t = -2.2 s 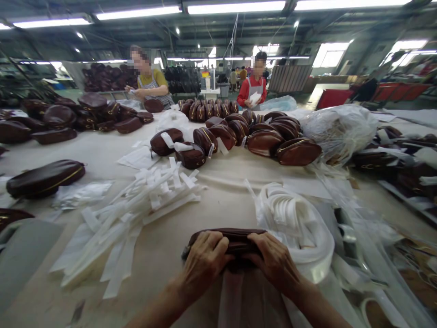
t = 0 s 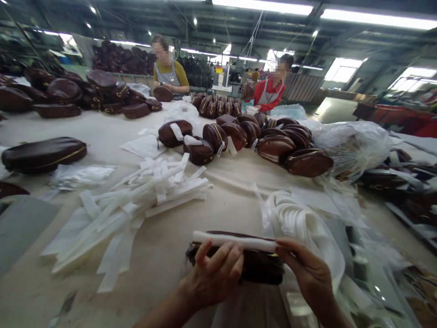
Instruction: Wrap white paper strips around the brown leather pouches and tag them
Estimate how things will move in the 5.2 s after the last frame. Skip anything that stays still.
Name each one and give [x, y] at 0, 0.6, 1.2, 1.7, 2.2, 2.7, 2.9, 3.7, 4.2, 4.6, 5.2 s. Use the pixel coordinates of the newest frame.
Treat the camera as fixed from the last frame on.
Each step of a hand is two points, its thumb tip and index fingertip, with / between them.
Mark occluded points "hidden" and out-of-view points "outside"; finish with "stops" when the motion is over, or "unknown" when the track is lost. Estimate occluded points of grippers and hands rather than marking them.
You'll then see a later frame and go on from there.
brown leather pouch: [238, 259] [242, 258] [239, 251] [246, 253] [252, 255] [245, 256] [246, 257] [246, 258] [242, 258] [237, 263] [240, 254]
narrow white paper strip: [234, 241] [241, 244] [237, 244] [239, 245] [241, 245] [244, 247] [243, 247] [243, 247] [243, 248] [249, 246] [249, 246]
wide translucent white paper strip: [229, 308] [229, 308] [229, 308] [229, 308] [229, 308] [229, 308] [229, 308] [229, 308] [229, 308] [237, 246] [240, 263]
left hand: [240, 266]/[243, 257] [246, 254]/[248, 245] [252, 250]/[250, 234] unknown
right hand: [278, 253]/[275, 245] [282, 255]/[271, 250] [264, 252]/[258, 236] outside/[425, 315] outside [326, 253]/[321, 254] [313, 232]/[308, 234] [348, 227]/[338, 223] [347, 239]/[333, 218] [251, 239]/[239, 219] [257, 281]/[241, 256]

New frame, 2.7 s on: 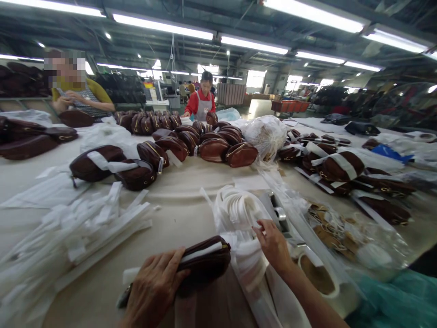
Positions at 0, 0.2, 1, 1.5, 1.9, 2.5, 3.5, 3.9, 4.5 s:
brown leather pouch: [181, 270] [181, 270] [180, 272] [177, 274] [177, 282] [172, 272] [177, 273] [177, 295] [153, 272]
narrow white paper strip: [179, 261] [177, 262] [176, 262] [177, 263] [188, 257] [180, 259] [185, 260] [168, 268] hidden
wide translucent white paper strip: [186, 312] [186, 312] [186, 312] [186, 312] [182, 262] [186, 278] [187, 290] [150, 314] [112, 292]
left hand: [185, 267]/[184, 250] [183, 268]/[184, 250] [182, 269]/[183, 251] [184, 268]/[184, 252] [180, 267]/[180, 260] [170, 267]/[168, 240] [171, 269]/[183, 256] [157, 285]/[160, 260] [126, 243]/[133, 233]
right hand: [256, 226]/[256, 228] [248, 213]/[247, 216] [259, 200]/[257, 198] [241, 213]/[236, 200] [169, 252]/[163, 237] [180, 292]/[172, 273] [225, 238]/[222, 229] [196, 241]/[187, 227] [166, 320]/[165, 327]

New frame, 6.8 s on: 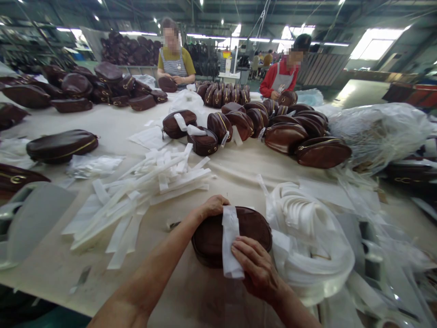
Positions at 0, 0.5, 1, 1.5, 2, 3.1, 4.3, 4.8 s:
left hand: [234, 211]/[228, 213] [225, 211]/[230, 213] [228, 220]/[231, 222] [223, 248]/[234, 236] [224, 245]/[235, 235] unknown
right hand: [242, 267]/[229, 251] [246, 263]/[229, 251] [247, 261]/[229, 250] [247, 260]/[229, 249] [243, 257]/[231, 254] unknown

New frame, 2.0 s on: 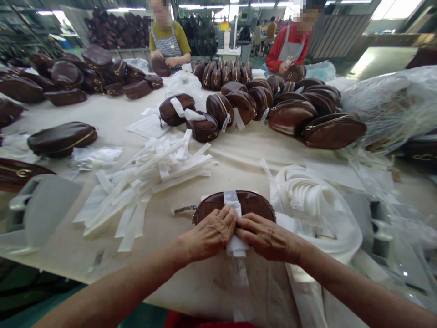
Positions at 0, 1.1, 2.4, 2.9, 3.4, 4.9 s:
wide translucent white paper strip: [235, 225] hidden [241, 225] [239, 225] [237, 223] [232, 212]
long folded white paper strip: hidden hidden hidden [281, 289] [253, 239] hidden

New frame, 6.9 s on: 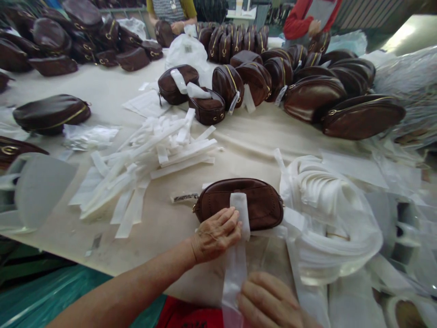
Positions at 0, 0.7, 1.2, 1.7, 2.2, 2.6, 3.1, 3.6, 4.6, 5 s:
wide translucent white paper strip: [238, 232] [239, 215] [239, 210] stops
left hand: [235, 234]/[241, 228] [233, 235]/[241, 228] [238, 223]/[241, 221] [237, 220]/[239, 217] [239, 221]/[243, 220] [238, 221]/[242, 220] [238, 220]/[241, 217] [239, 222]/[241, 219] [237, 218]/[240, 216] [238, 225]/[242, 222]
right hand: [242, 310]/[233, 305] [246, 170]/[247, 161] [228, 164]/[232, 168] [230, 159]/[234, 167] [234, 156]/[237, 163] [235, 177]/[237, 176] [234, 168]/[235, 172] [231, 173]/[230, 177] [227, 173]/[229, 178] [229, 170]/[232, 175]

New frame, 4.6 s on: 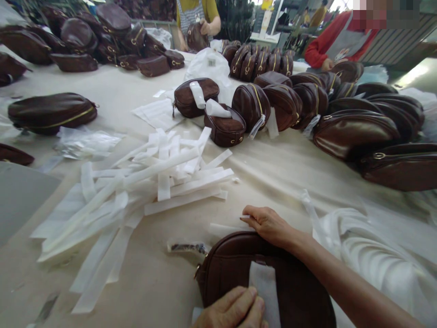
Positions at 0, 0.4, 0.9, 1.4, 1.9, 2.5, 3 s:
brown leather pouch: [266, 284] [264, 286] [261, 291] [263, 289] [262, 290] [260, 284] [261, 285]
wide translucent white paper strip: [264, 292] [266, 299] [267, 306] [265, 295] [265, 290] [260, 290] [261, 285]
left hand: [263, 326]/[264, 313] outside outside outside outside outside outside
right hand: [243, 218]/[245, 225] [247, 217]/[249, 223] [247, 222]/[247, 227] [250, 222]/[252, 230] [247, 220]/[248, 228] [247, 220]/[248, 229] [249, 211]/[249, 219]

